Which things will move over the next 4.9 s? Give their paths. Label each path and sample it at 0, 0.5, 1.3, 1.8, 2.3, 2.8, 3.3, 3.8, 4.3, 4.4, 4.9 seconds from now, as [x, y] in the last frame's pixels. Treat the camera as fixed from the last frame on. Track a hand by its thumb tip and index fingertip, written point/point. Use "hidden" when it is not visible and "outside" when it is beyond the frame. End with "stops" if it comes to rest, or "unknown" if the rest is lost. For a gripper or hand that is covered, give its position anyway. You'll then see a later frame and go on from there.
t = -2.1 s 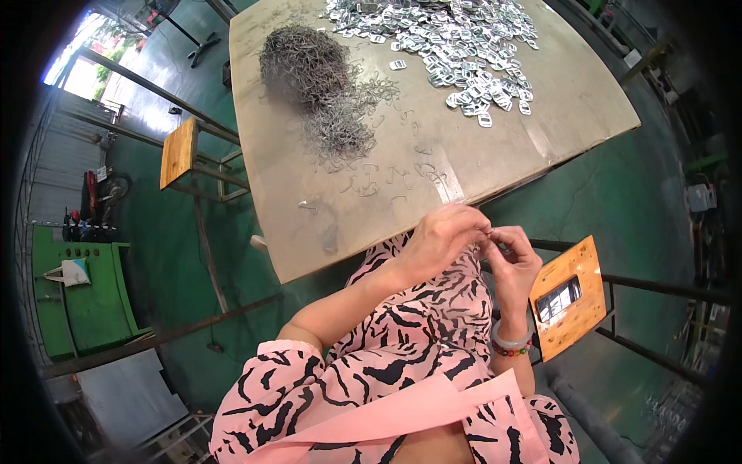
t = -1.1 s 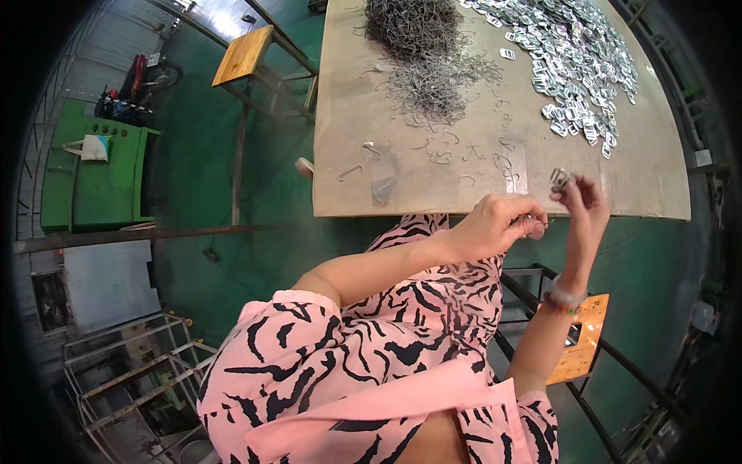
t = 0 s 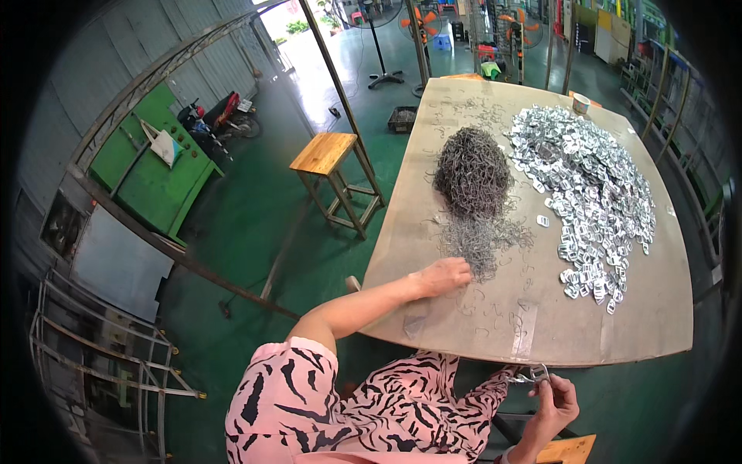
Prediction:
chain of metal buckles and wire hooks: [524, 376] [516, 384] [522, 385] [519, 384] [517, 387] [537, 373] [521, 377] [504, 376] [497, 379] [502, 380] [517, 380]
silver metal buckle: [539, 372] [534, 379] [528, 387] hidden hidden hidden hidden hidden hidden hidden hidden
silver metal buckle: hidden hidden hidden hidden hidden [551, 364] [533, 373] [523, 373] [514, 378] [519, 378] hidden
left hand: [463, 284]/[463, 281] [477, 276]/[487, 268] [518, 396]/[520, 389] [520, 390]/[523, 383] [518, 390]/[521, 384] [533, 383]/[535, 376] [509, 382]/[514, 370] [463, 274]/[460, 269] [506, 345]/[510, 339] [511, 368]/[516, 363] [519, 375]/[524, 369]
right hand: [545, 382]/[550, 377] [539, 388]/[544, 383] [528, 395]/[534, 391] [589, 321]/[580, 322] [577, 295]/[579, 291] [552, 378]/[563, 367] [539, 383]/[548, 374] [529, 382]/[536, 374] [521, 386]/[528, 380] stops

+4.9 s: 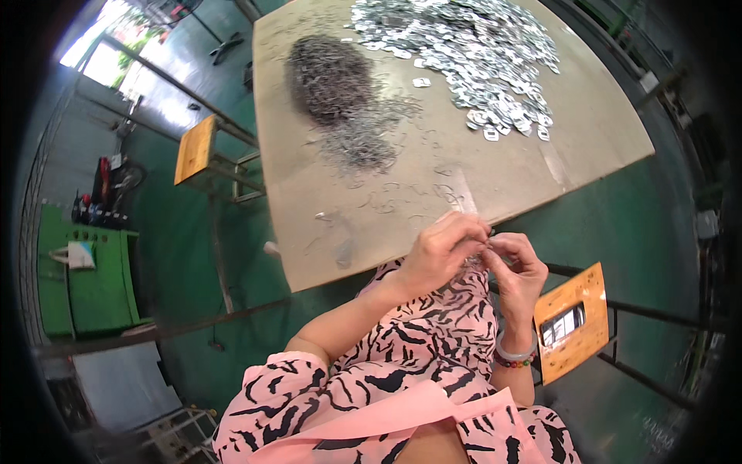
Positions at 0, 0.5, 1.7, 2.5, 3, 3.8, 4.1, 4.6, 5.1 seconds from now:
chain of metal buckles and wire hooks: [479, 251] [474, 253] [466, 254] [463, 249] [489, 245] [471, 254] [467, 257] [480, 257] [492, 239]
silver metal buckle: hidden hidden hidden hidden hidden [505, 157] [488, 181] [500, 175] [504, 227]
left hand: [479, 245]/[480, 237] [467, 251]/[472, 246] [400, 208]/[399, 195] [451, 226]/[455, 219] [482, 244]/[483, 236] [486, 247]/[490, 241] [485, 255]/[487, 247] [494, 260]/[494, 255] [492, 251]/[489, 242]
right hand: [488, 251]/[492, 243] [513, 116]/[512, 104] [501, 248]/[504, 238] [484, 247]/[487, 236] [508, 232]/[509, 227] [512, 155]/[513, 144] [492, 174]/[492, 167] [502, 181]/[494, 173] [513, 235]/[514, 219]

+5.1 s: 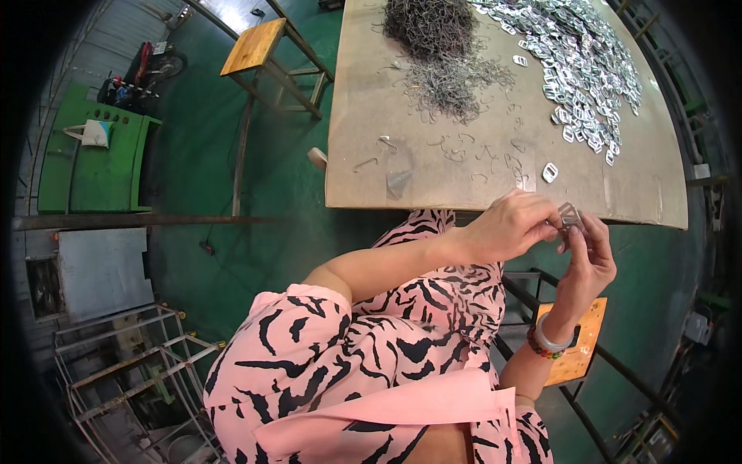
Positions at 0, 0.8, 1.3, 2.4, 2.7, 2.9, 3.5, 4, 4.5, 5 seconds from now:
chain of metal buckles and wire hooks: [555, 223] [524, 223] [526, 235] [533, 225] [537, 220] [548, 217] [528, 217] [528, 221] [529, 227] [533, 225]
silver metal buckle: [569, 216] [548, 224] [547, 226] hidden hidden hidden hidden hidden hidden hidden
silver metal buckle: [550, 173] [550, 173] [550, 173] [558, 167] [560, 199] [561, 207] [552, 210] [557, 201] [570, 208] [563, 209]
left hand: [551, 234]/[551, 224] [402, 110]/[397, 110] [478, 121]/[477, 119] [538, 222]/[543, 215] [542, 219]/[547, 212] [545, 221]/[547, 213] [427, 120]/[423, 116] [423, 110]/[419, 106] [396, 82]/[399, 78] [554, 187]/[557, 181]
right hand: [574, 227]/[581, 213] [557, 233]/[564, 222] [554, 235]/[561, 225] [557, 171]/[560, 160] [570, 204]/[572, 195] [569, 218]/[575, 207] [561, 220]/[565, 212] [569, 213]/[571, 203] [580, 219]/[582, 208] [572, 221]/[576, 210]

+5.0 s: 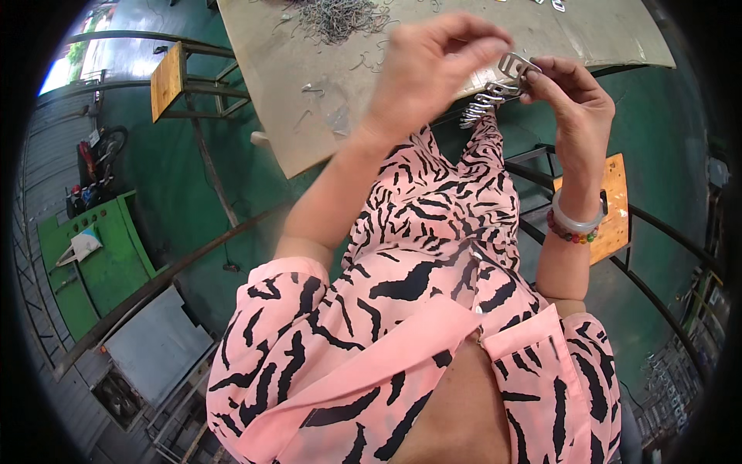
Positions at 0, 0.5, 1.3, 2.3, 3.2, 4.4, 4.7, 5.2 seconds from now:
chain of metal buckles and wire hooks: [492, 97] [516, 88] [488, 91] [492, 92] [511, 89] [503, 94] [503, 86] [516, 75]
silver metal buckle: hidden hidden [515, 8] [516, 77] [531, 53] hidden hidden hidden
silver metal buckle: hidden hidden hidden hidden hidden [542, 3] [532, 41] [526, 58]
left hand: [490, 44]/[491, 38] [515, 78]/[518, 68] [510, 87]/[514, 80] [447, 48]/[445, 35] [508, 30]/[511, 24] [524, 93]/[530, 84] [529, 88]/[528, 79] [507, 86]/[504, 74]
right hand: [535, 76]/[534, 62] [536, 82]/[536, 70] [515, 10]/[513, 4] [531, 84]/[533, 70] [546, 60]/[545, 47] [537, 4]/outside [544, 41]/[538, 27] [541, 72]/[544, 56]

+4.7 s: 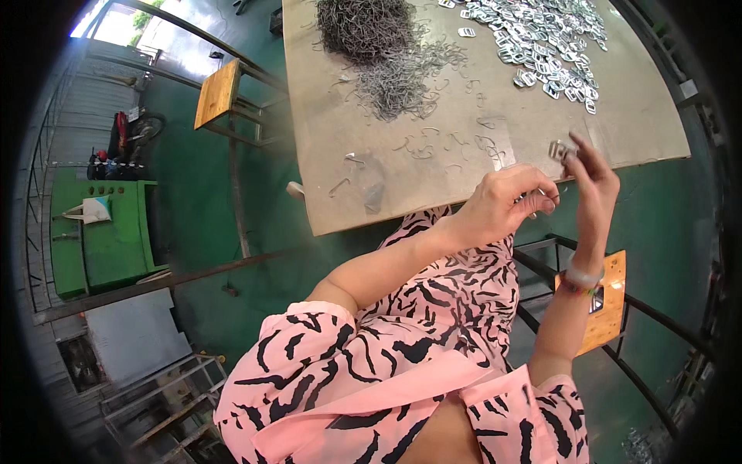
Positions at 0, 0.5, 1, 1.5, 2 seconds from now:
chain of metal buckles and wire hooks: [527, 200] [540, 190] [515, 197] [516, 214] [520, 211]
silver metal buckle: [561, 152] [553, 175] [542, 186] [548, 192] [548, 201]
left hand: [549, 204]/[550, 196] [531, 198]/[531, 187] [415, 115]/[411, 112] [411, 107]/[410, 103] [531, 206]/[533, 196]
right hand: [572, 153]/[570, 138] [563, 189]/[568, 175] [551, 197]/[556, 186] [558, 203]/[562, 191] [550, 211]/[555, 198]

